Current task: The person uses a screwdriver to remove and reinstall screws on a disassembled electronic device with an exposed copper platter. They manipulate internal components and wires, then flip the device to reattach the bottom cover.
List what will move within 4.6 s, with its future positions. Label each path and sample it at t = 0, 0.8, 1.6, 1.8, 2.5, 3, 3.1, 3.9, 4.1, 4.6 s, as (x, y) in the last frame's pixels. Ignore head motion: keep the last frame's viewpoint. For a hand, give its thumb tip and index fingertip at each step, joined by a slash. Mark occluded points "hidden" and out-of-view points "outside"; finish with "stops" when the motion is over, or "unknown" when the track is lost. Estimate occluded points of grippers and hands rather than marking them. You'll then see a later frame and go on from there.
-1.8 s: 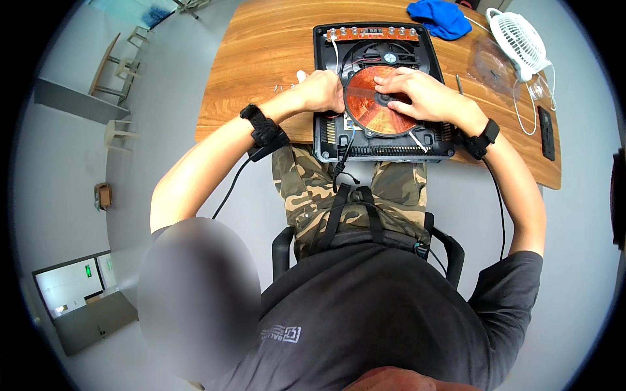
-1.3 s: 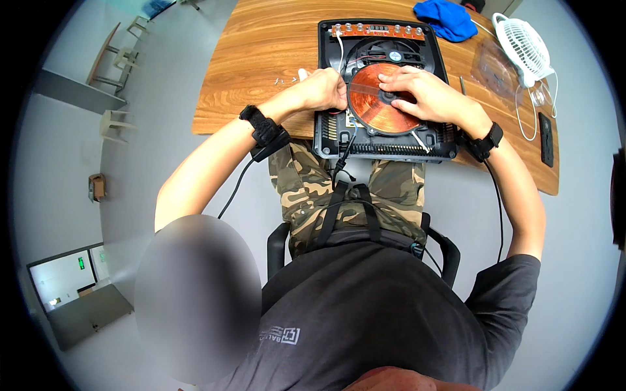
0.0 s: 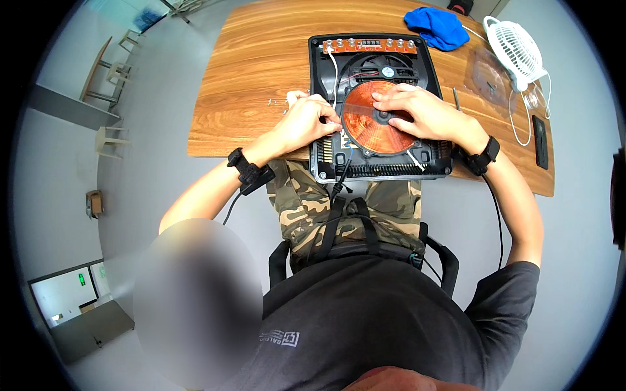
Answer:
red-handled screwdriver: (456, 99) (456, 99) (456, 99) (456, 99) (461, 123) (461, 116) stops
left hand: (338, 130)/(334, 126) (338, 129)/(332, 128) (332, 126)/(334, 124) (313, 101)/(321, 99) (265, 99)/(269, 94) (268, 98)/(268, 96) (271, 96)/(268, 96) (275, 99)/(271, 98) (271, 100)/(269, 100) (266, 101)/(267, 101)
right hand: (396, 122)/(382, 105) (396, 125)/(379, 107) (410, 119)/(396, 99) (451, 106)/(453, 95) (457, 134)/(469, 120) (461, 126)/(468, 113) stops

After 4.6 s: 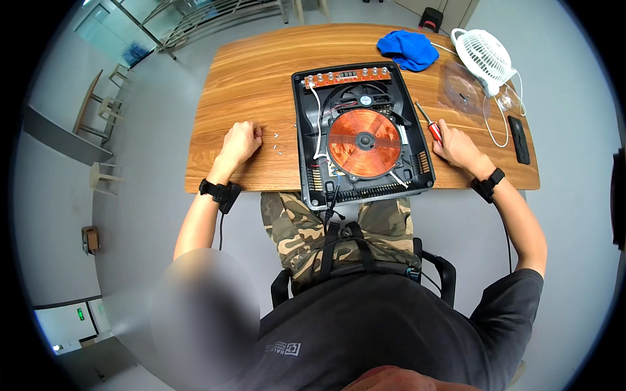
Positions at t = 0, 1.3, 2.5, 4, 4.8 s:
red-handled screwdriver: (434, 130) (432, 80) (421, 72) (430, 73) (443, 68)
small silver screw: hidden (366, 71) (381, 61) (386, 65) (403, 68)
left hand: (256, 136)/(256, 136) (362, 76)/(361, 73) (378, 61)/(378, 58) (381, 59)/(384, 63) (372, 75)/(374, 66)
right hand: (437, 141)/(441, 126) (442, 92)/(436, 76) (430, 81)/(425, 69) (440, 95)/(432, 68) (455, 78)/(455, 66)

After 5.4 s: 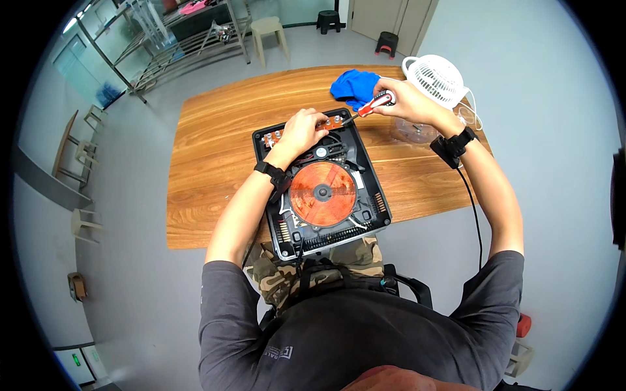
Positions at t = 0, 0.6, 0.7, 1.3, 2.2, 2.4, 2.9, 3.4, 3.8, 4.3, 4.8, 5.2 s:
red-handled screwdriver: (370, 107) (367, 105) (367, 106) (350, 102) (351, 96) (353, 98) (348, 101) (350, 99) (353, 99) (348, 98) stops
right hand: (376, 110)/(379, 96) (372, 108)/(377, 94) (372, 108)/(376, 94) (349, 100)/(354, 83) (344, 80)/(350, 72) (342, 83)/(352, 74) (345, 91)/(348, 82) (345, 85)/(354, 83) (344, 85)/(356, 81) (336, 84)/(345, 76) (340, 86)/(356, 84) (344, 88)/(348, 77)

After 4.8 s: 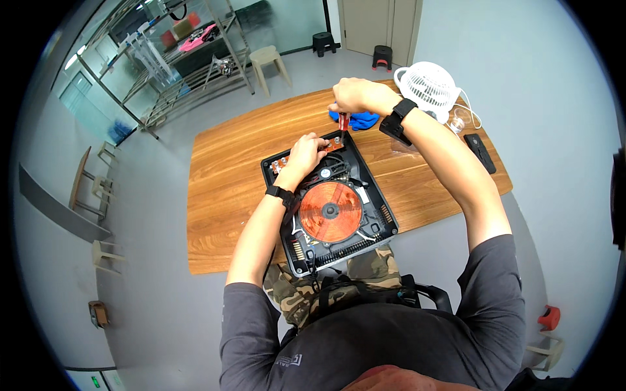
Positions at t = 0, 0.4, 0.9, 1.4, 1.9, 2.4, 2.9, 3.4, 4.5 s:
right hand: (332, 111)/(347, 107) (336, 112)/(339, 102) (338, 115)/(341, 101) (332, 109)/(344, 103) (335, 108)/(344, 103) (331, 111)/(335, 101) (323, 104)/(331, 103) (331, 103)/(336, 95) (330, 114)/(342, 112)

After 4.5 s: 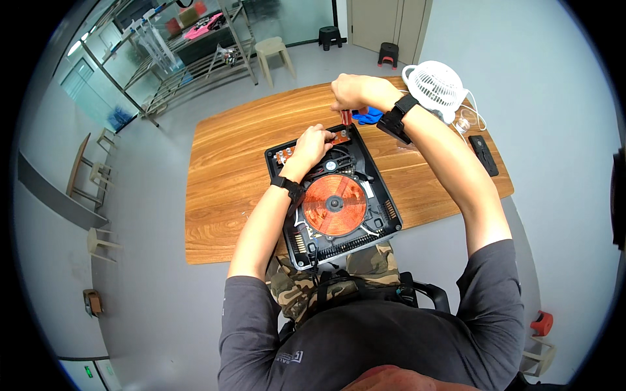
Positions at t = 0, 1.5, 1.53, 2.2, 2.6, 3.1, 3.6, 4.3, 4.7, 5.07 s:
red-handled screwdriver: (346, 116) (351, 119) (351, 119) (351, 122) (350, 122) (349, 123) (350, 125) (355, 99) (363, 89) (362, 90)
small silver screw: hidden hidden hidden (259, 205) (260, 203) (260, 204) (244, 184) (302, 139) (338, 114) (336, 113)
left hand: (331, 147)/(333, 136) (319, 148)/(321, 137) (316, 149)/(318, 137) (248, 203)/(248, 198) (255, 205)/(257, 200) (257, 203)/(256, 200) (245, 192)/(245, 191) (309, 138)/(306, 137) (337, 116)/(335, 116) (336, 116)/(331, 115)
right hand: (338, 107)/(349, 105) (344, 114)/(360, 109) (344, 114)/(360, 109) (347, 116)/(356, 112) (346, 114)/(356, 109) (345, 114)/(355, 112) (347, 121)/(353, 113) (355, 100)/(361, 86) (365, 87)/(369, 76) (364, 88)/(369, 79)

